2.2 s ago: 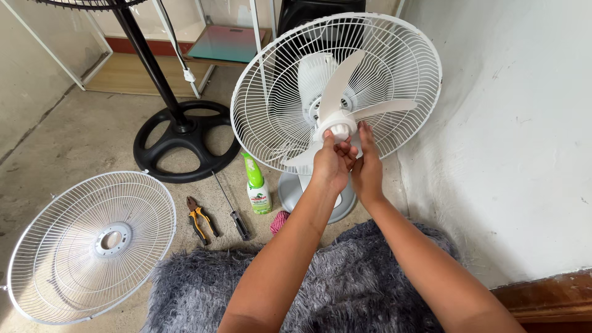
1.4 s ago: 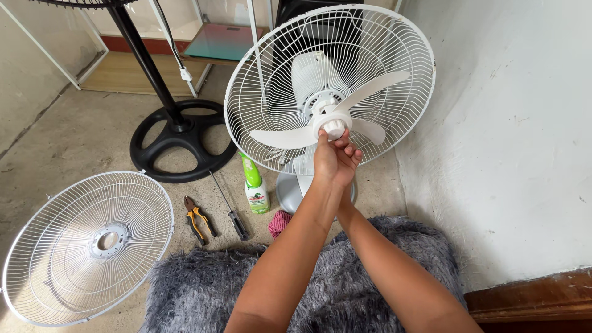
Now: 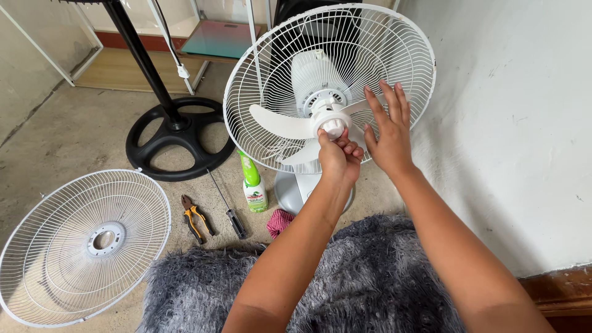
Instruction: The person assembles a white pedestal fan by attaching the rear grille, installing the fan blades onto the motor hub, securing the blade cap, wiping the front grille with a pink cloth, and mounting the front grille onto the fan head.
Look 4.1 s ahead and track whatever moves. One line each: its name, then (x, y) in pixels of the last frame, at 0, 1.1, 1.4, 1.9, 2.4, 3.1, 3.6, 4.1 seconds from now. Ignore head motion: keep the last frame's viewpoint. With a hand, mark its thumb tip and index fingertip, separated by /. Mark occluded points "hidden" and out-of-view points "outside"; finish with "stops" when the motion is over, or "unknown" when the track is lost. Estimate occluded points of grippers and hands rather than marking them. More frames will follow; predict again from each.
white front fan grille: (90, 245) (90, 245) (90, 245) (90, 245) (90, 245) (104, 239) (83, 234) (98, 213)
left hand: (321, 131)/(348, 130) (320, 165)/(303, 139) (284, 192)/(263, 156) (203, 238)/(181, 202) (119, 277)/(95, 254) (140, 284)/(141, 267) (100, 272)/(112, 256) (1, 272)/(8, 262)
right hand: (368, 127)/(367, 90) (338, 165)/(352, 121) (295, 182)/(303, 138) (207, 227)/(188, 188) (149, 243)/(129, 212) (171, 229)/(173, 227) (146, 218)/(151, 206) (129, 190)/(144, 174)

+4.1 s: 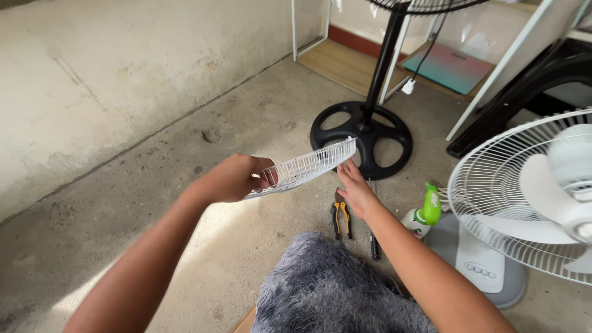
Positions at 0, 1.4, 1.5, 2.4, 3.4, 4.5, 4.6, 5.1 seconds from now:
white front fan grille: (303, 169) (509, 283) (527, 301) (575, 302) outside outside outside (519, 265)
pink striped cloth: (427, 276) (427, 276) (427, 276) (427, 276) (417, 292) (442, 286) (440, 277) outside
left hand: (267, 185)/(272, 180) (486, 215)/(493, 226) (519, 265)/(524, 274) (485, 191)/(475, 190) (411, 267)/(418, 263) (438, 255)/(431, 254) (438, 241)/(429, 248) outside
right hand: (340, 167)/(347, 157) outside outside outside outside outside outside outside

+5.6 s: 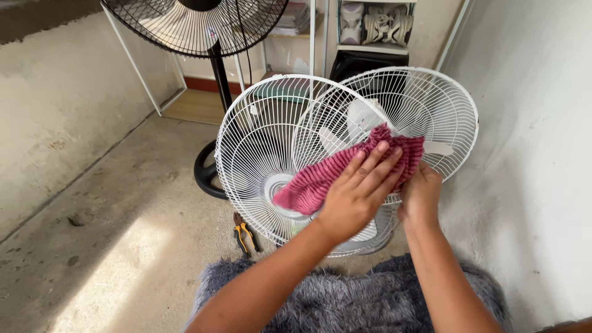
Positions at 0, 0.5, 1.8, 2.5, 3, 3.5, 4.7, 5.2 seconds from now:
white front fan grille: (303, 168) (301, 158) (297, 145) (293, 149) (288, 139) (282, 150) (287, 160) (274, 171)
pink striped cloth: (344, 171) (330, 165) (255, 182) (247, 147) (242, 137) (222, 81) (309, 124) (276, 107)
left hand: (370, 162)/(392, 148) (350, 165)/(370, 164) (287, 184)/(286, 170) (255, 157)/(248, 149) (246, 143)/(236, 132) (270, 75)/(278, 59) (297, 106)/(289, 85) (290, 57)/(260, 32)
right hand: (412, 150)/(398, 165) (406, 162)/(389, 173) (405, 161)/(387, 180) (400, 162)/(383, 182) (399, 152)/(381, 173) (380, 149)/(365, 174) (382, 158)/(368, 173) (376, 159)/(364, 175)

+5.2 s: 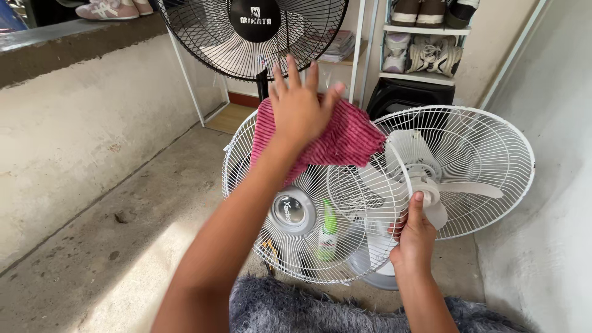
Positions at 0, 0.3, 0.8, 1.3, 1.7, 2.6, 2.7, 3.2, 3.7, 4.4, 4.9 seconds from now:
white front fan grille: (312, 194) (318, 193) (321, 188) (318, 175) (319, 154) (324, 138) (306, 133) (244, 148) (230, 216) (234, 235) (228, 238)
pink striped cloth: (322, 136) (327, 130) (300, 109) (252, 119) (256, 188) (229, 206) (217, 207) (136, 208) (112, 221) (234, 224) (260, 214)
left hand: (339, 87)/(312, 61) (360, 153)/(354, 116) (280, 128)/(276, 102) (252, 139)/(253, 116) (261, 211)/(261, 193) (215, 174)/(231, 167) (201, 171)/(219, 163) (112, 172)/(129, 164) (73, 193)/(84, 187) (275, 213)/(274, 201) (295, 197)/(294, 184)
right hand: (420, 194)/(404, 209) (416, 200)/(400, 221) (422, 198)/(408, 220) (421, 187)/(404, 204) (425, 170)/(407, 195) (441, 182)/(418, 198) (424, 172)/(403, 186) (349, 137)/(328, 162) (307, 200)/(288, 212) (296, 292)/(290, 239) (307, 286)/(294, 245)

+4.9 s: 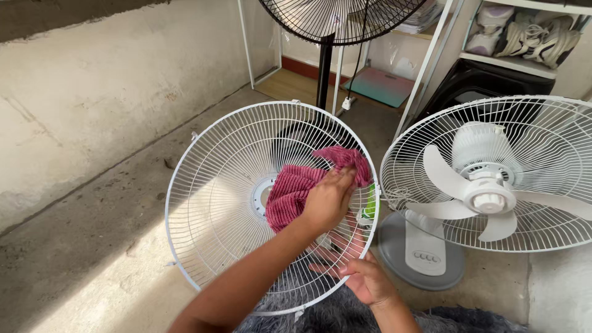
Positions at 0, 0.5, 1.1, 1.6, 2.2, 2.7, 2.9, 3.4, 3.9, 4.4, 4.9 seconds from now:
white front fan grille: (272, 205) (301, 180) (307, 175) (306, 171) (308, 175) (337, 166) (321, 170) (368, 147) (378, 143) (387, 150) (411, 156)
pink striped cloth: (307, 188) (324, 219) (287, 167) (335, 192) (370, 189) (283, 156) (318, 111) (285, 155) (391, 229) (355, 203) (317, 182)
left hand: (347, 176)/(348, 163) (326, 248)/(323, 245) (298, 183)/(294, 176) (348, 209)/(343, 191) (364, 196)/(377, 161) (275, 142)/(282, 128) (339, 113)/(343, 102) (283, 164)/(280, 148) (432, 234)/(420, 229) (361, 199)/(357, 192) (324, 145)/(317, 140)
right hand: (346, 270)/(337, 226) (361, 253)/(360, 211) (374, 250)/(373, 212) (385, 225)/(382, 201) (409, 204)/(384, 189) (446, 203)/(426, 177) (432, 203)/(413, 176) (476, 205)/(460, 173) (482, 215)/(468, 183) (496, 222)/(477, 191) (523, 239)/(502, 205)

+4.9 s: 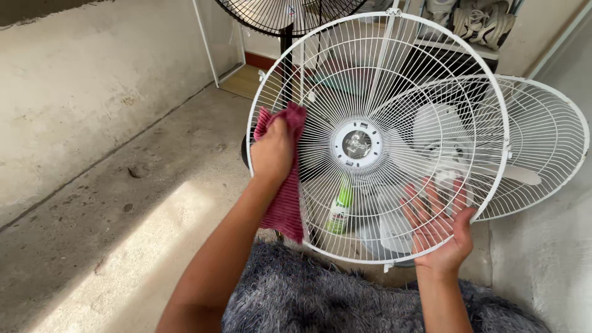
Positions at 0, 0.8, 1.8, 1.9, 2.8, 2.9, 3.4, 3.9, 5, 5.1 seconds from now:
white front fan grille: (373, 139) (365, 147) (399, 148) (401, 148) (374, 125) (371, 125) (373, 123) (394, 124) (545, 159) (569, 169)
pink striped cloth: (283, 171) (342, 115) (342, 181) (329, 153) (269, 191) (281, 206) (284, 215) stops
left hand: (290, 135)/(284, 130) (354, 87)/(349, 85) (351, 139)/(339, 141) (324, 112)/(313, 122) (248, 184)/(255, 183) (265, 193)/(269, 193) (263, 167)/(264, 169) (256, 104)/(278, 101) (349, 146)/(369, 142) (369, 145)/(391, 143)
right hand: (475, 207)/(457, 178) (470, 212)/(452, 180) (514, 223)/(491, 189) (516, 225)/(494, 191) (461, 190)/(465, 162) (457, 188)/(463, 161) (463, 186)/(465, 159) (507, 206)/(493, 170) outside outside

